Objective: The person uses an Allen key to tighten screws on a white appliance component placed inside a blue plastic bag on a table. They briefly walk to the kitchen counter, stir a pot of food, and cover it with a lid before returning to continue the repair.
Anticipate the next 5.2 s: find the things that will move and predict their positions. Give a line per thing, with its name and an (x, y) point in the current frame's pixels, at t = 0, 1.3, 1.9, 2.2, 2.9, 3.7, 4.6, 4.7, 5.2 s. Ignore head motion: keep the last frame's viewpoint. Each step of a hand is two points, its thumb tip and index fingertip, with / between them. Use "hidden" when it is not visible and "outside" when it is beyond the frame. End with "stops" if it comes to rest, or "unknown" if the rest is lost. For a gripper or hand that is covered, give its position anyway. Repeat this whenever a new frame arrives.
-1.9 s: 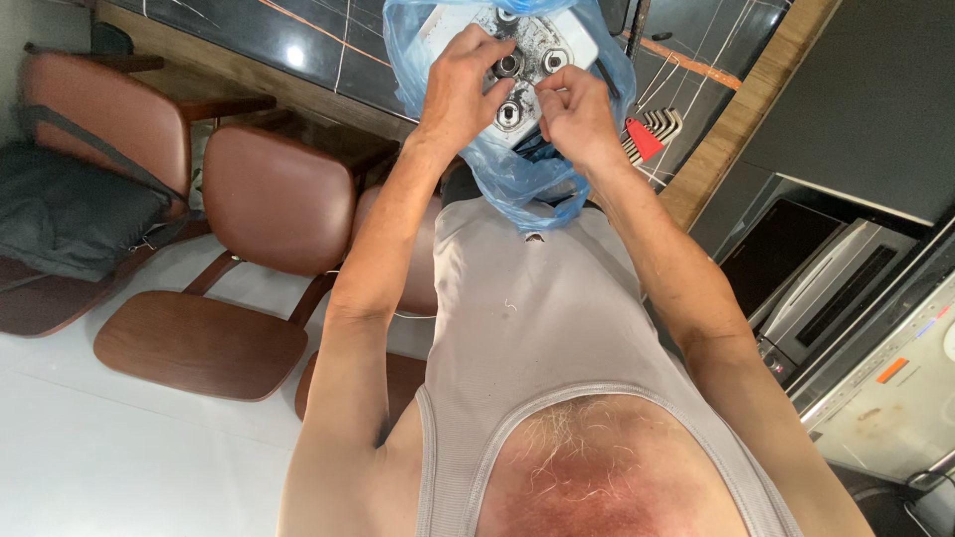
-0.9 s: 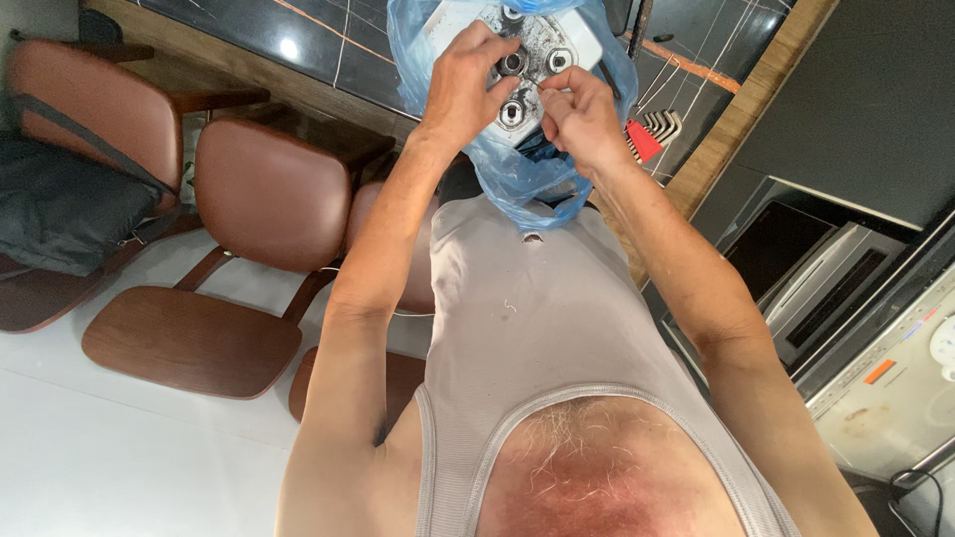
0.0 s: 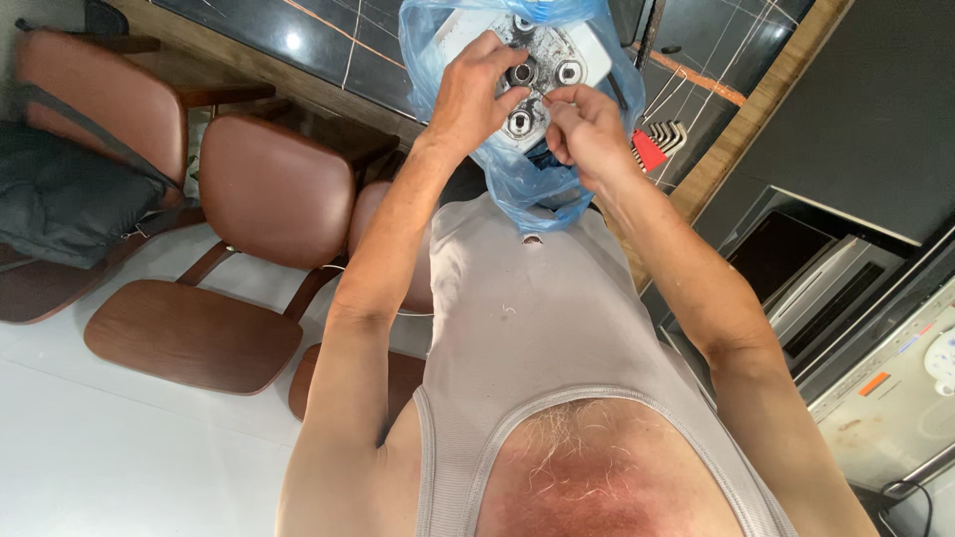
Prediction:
small Allen key: (540, 97) (537, 94) (541, 94) (538, 97) (540, 92) (623, 67) hidden hidden hidden
right hand: (552, 106)/(545, 101) (560, 126)/(553, 96) (552, 109)/(545, 107) (557, 107)/(546, 108) (550, 100)/(541, 105) (637, 82)/(628, 83) (617, 114)/(632, 106) (609, 119)/(625, 112) (619, 132)/(621, 128)

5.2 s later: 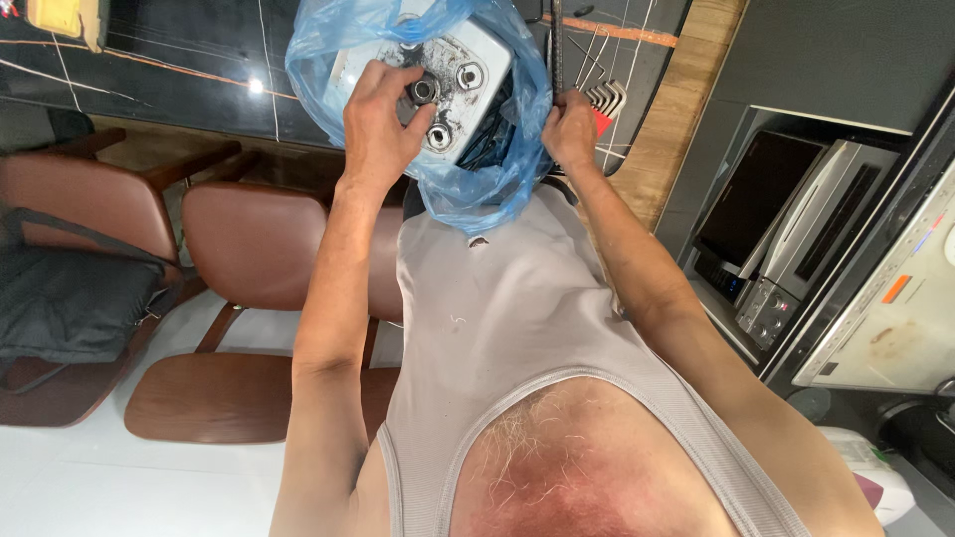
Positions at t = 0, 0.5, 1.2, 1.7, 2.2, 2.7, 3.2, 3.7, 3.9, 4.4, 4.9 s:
purple-handled screwdriver: hidden hidden (587, 80) (491, 113) (478, 106) (486, 107) (497, 116) (477, 102) (476, 102) (471, 104) (466, 101)
right hand: (556, 108)/(558, 102) (555, 114)/(556, 105) (590, 109)/(600, 93) (516, 133)/(489, 108) (511, 123)/(476, 107) (510, 128)/(480, 106) (511, 143)/(491, 116) (515, 124)/(479, 105) (510, 119)/(478, 101) (508, 121)/(475, 108) (513, 126)/(468, 104)

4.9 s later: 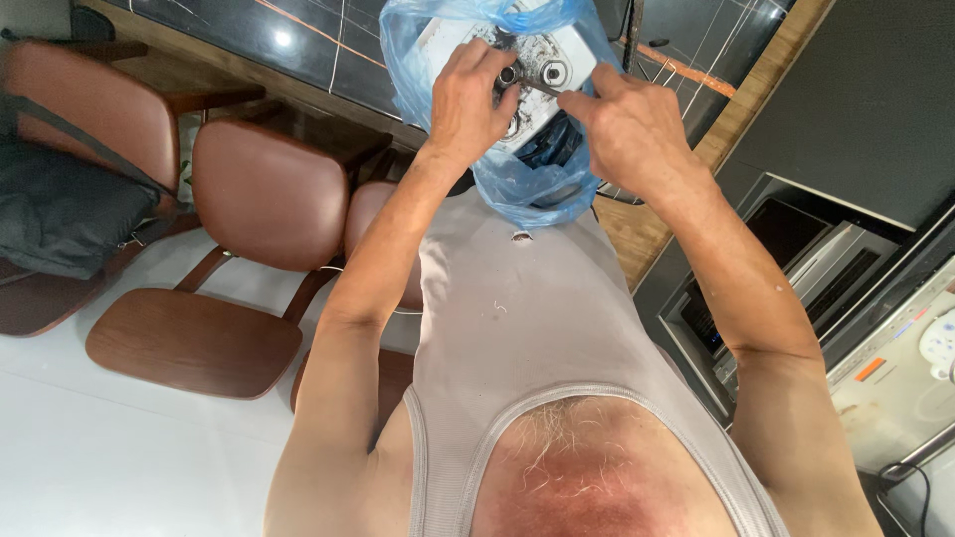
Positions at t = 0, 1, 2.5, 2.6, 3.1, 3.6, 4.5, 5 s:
purple-handled screwdriver: (561, 95) (581, 111) (580, 100) (581, 104) (581, 101) (548, 83) (576, 101) (575, 111)
right hand: (598, 131)/(562, 99) (584, 137)/(574, 105) (590, 129)/(576, 97) (590, 127)/(576, 95) (591, 129)/(575, 98) (585, 110)/(577, 98) (582, 123)/(574, 96) (579, 132)/(574, 101)

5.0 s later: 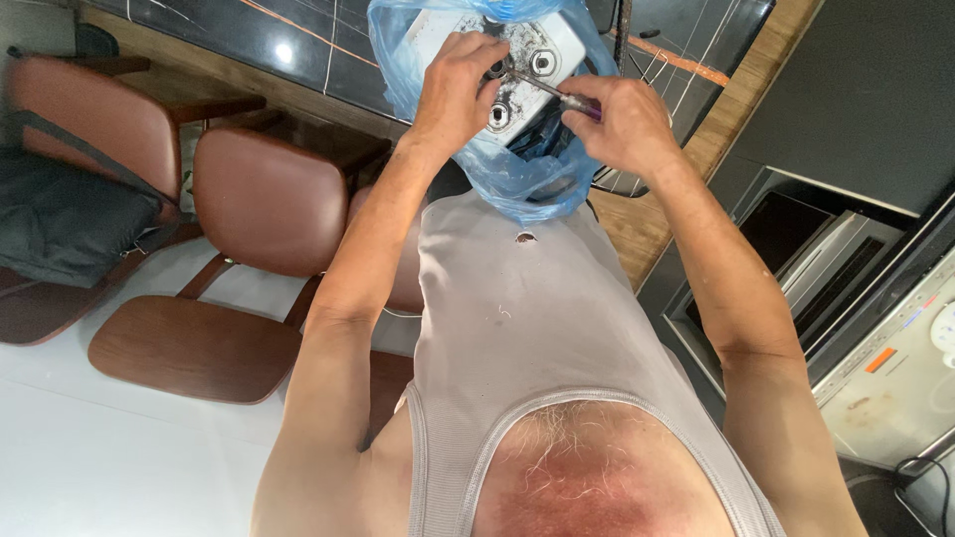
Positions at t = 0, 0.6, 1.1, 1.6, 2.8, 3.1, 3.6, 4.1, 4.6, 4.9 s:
purple-handled screwdriver: (564, 98) (567, 103) (563, 102) (529, 88) (563, 103) stops

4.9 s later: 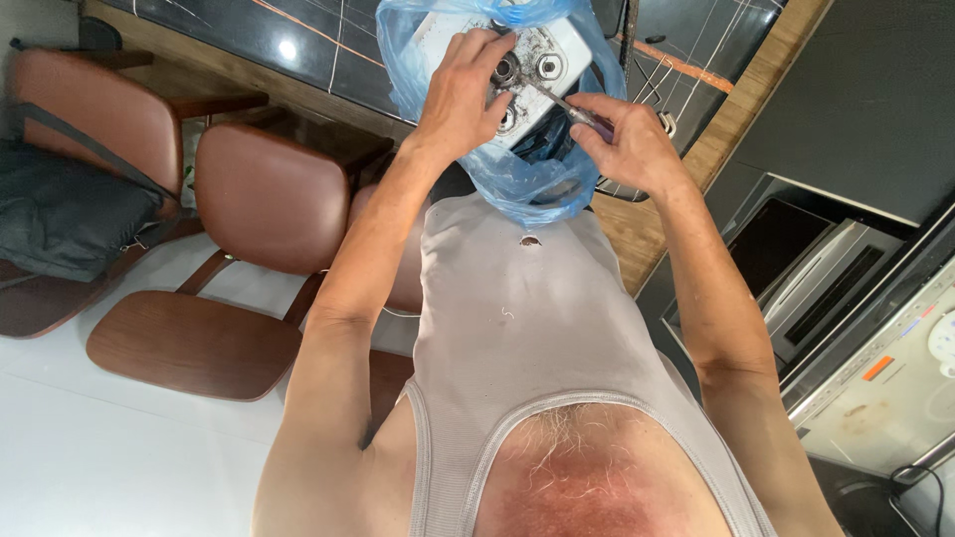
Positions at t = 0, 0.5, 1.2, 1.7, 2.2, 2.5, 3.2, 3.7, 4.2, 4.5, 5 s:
purple-handled screwdriver: (571, 109) (570, 110) (571, 116) (557, 109) (531, 102) (546, 123) (546, 126) (549, 125) (551, 125) (552, 125) (546, 116)
right hand: (576, 132)/(573, 101) (575, 133)/(573, 101) (576, 139)/(570, 106) (567, 125)/(559, 103) (544, 131)/(549, 122) (549, 134)/(543, 113) (552, 139)/(544, 121) (554, 136)/(545, 119) (556, 137)/(545, 119) (556, 137)/(546, 119) (550, 130)/(545, 108)

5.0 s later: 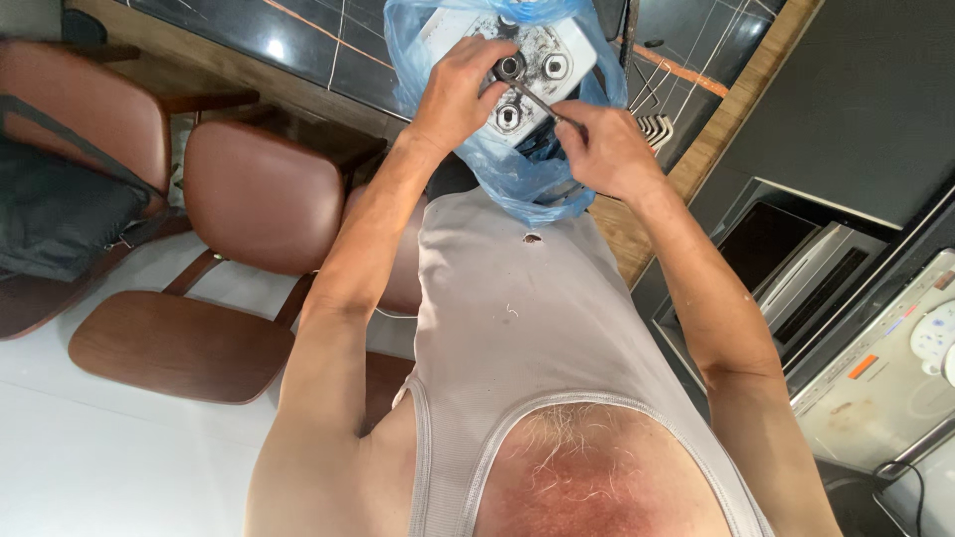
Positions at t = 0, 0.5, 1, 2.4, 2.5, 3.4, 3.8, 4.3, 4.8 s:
purple-handled screwdriver: (554, 115) (546, 122) (551, 126) (553, 131) (552, 129) (580, 100) (655, 87) (635, 101) hidden
left hand: (503, 88)/(512, 51) (508, 87)/(507, 57) (510, 89)/(505, 62) (509, 86)/(490, 68) (508, 85)/(489, 66) (506, 85)/(498, 55) (523, 73)/(512, 51) (510, 88)/(517, 46) (507, 86)/(515, 47)
right hand: (558, 129)/(553, 107) (551, 136)/(547, 117) (554, 138)/(551, 117) (556, 139)/(553, 116) (557, 140)/(553, 118) (594, 121)/(588, 95) (655, 97)/(651, 81) (639, 108)/(643, 86) (611, 104)/(622, 82)

